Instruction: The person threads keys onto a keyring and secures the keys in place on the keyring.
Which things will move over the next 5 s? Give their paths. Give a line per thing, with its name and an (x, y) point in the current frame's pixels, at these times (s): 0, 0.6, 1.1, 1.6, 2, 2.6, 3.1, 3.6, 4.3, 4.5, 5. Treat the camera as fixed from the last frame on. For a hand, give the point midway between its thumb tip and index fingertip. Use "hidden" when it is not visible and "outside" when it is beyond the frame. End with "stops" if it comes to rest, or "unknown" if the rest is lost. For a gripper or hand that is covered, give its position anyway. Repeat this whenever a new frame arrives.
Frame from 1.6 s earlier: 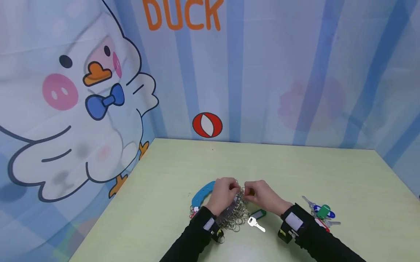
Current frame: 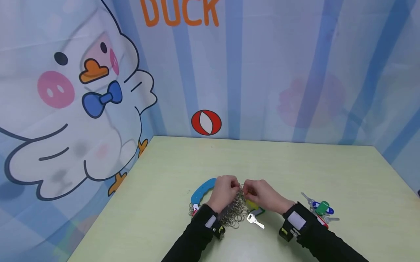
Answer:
key with yellow tag: (251, 205) (245, 197) (259, 185) (260, 190) (258, 189) (258, 188) (259, 191) (258, 211) stops
key with blue tag: (313, 203) (313, 203) hidden hidden hidden hidden hidden (316, 208) (296, 204) (287, 197) (263, 194)
left hand: (236, 183) (236, 182) (242, 187) (243, 193) (242, 190) (242, 190) (243, 189) (246, 199) (246, 193) (246, 196) (245, 190)
right hand: (242, 190) (240, 191) (251, 180) (256, 184) (255, 183) (255, 182) (258, 185) (299, 195) (290, 190) (280, 185) (262, 185)

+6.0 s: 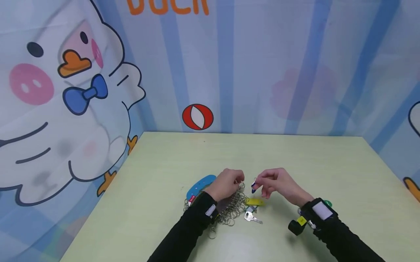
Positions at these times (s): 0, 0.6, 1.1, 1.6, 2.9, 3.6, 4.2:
left hand: (241, 179) (254, 179) (256, 178) (256, 178) (252, 175) (237, 180) (238, 182)

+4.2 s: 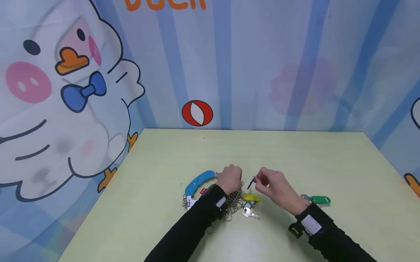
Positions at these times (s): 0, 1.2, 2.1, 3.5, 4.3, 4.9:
key with blue tag: (251, 183) (239, 188) (240, 183) (241, 184) (241, 182) (244, 185)
right hand: (252, 178) (240, 180) (239, 176) (240, 177) (237, 174) (240, 178)

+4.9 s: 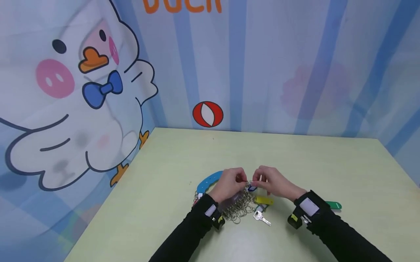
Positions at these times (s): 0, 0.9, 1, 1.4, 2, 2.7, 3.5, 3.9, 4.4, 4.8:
key with blue tag: (253, 188) (254, 192) (256, 190) (257, 189) (257, 192) (259, 189) (259, 193) (254, 186) (260, 189) (261, 181)

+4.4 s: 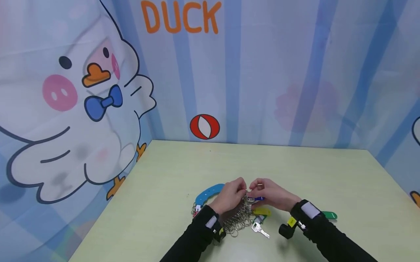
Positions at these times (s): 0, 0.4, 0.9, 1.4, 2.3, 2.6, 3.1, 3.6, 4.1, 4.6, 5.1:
key with blue tag: (257, 199) (259, 191) (263, 196) (267, 199) (267, 197) (269, 200) (269, 207) stops
key with green tag: (329, 215) (329, 215) (329, 215) (329, 215) (329, 215) (329, 215) (329, 215) (331, 223) (319, 211) (291, 191) (286, 186)
left hand: (243, 186) (242, 185) (243, 187) (248, 189) (249, 189) (250, 192) (248, 194) (248, 195) (246, 194) (247, 191) (245, 189)
right hand: (246, 187) (250, 185) (253, 187) (258, 188) (261, 187) (263, 190) (297, 192) (308, 211) (308, 206) (287, 192) (277, 183)

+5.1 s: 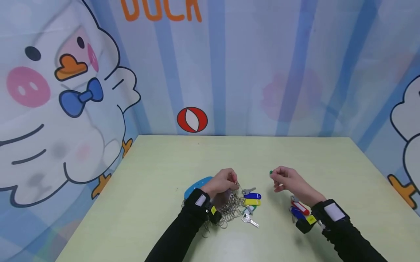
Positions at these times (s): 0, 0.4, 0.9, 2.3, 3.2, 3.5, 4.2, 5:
key with green tag: (273, 175) (276, 188) (246, 185) hidden hidden (248, 182) stops
right hand: (265, 173) (261, 174) (237, 184) (244, 191) (238, 182) (235, 181) (237, 179) (239, 177)

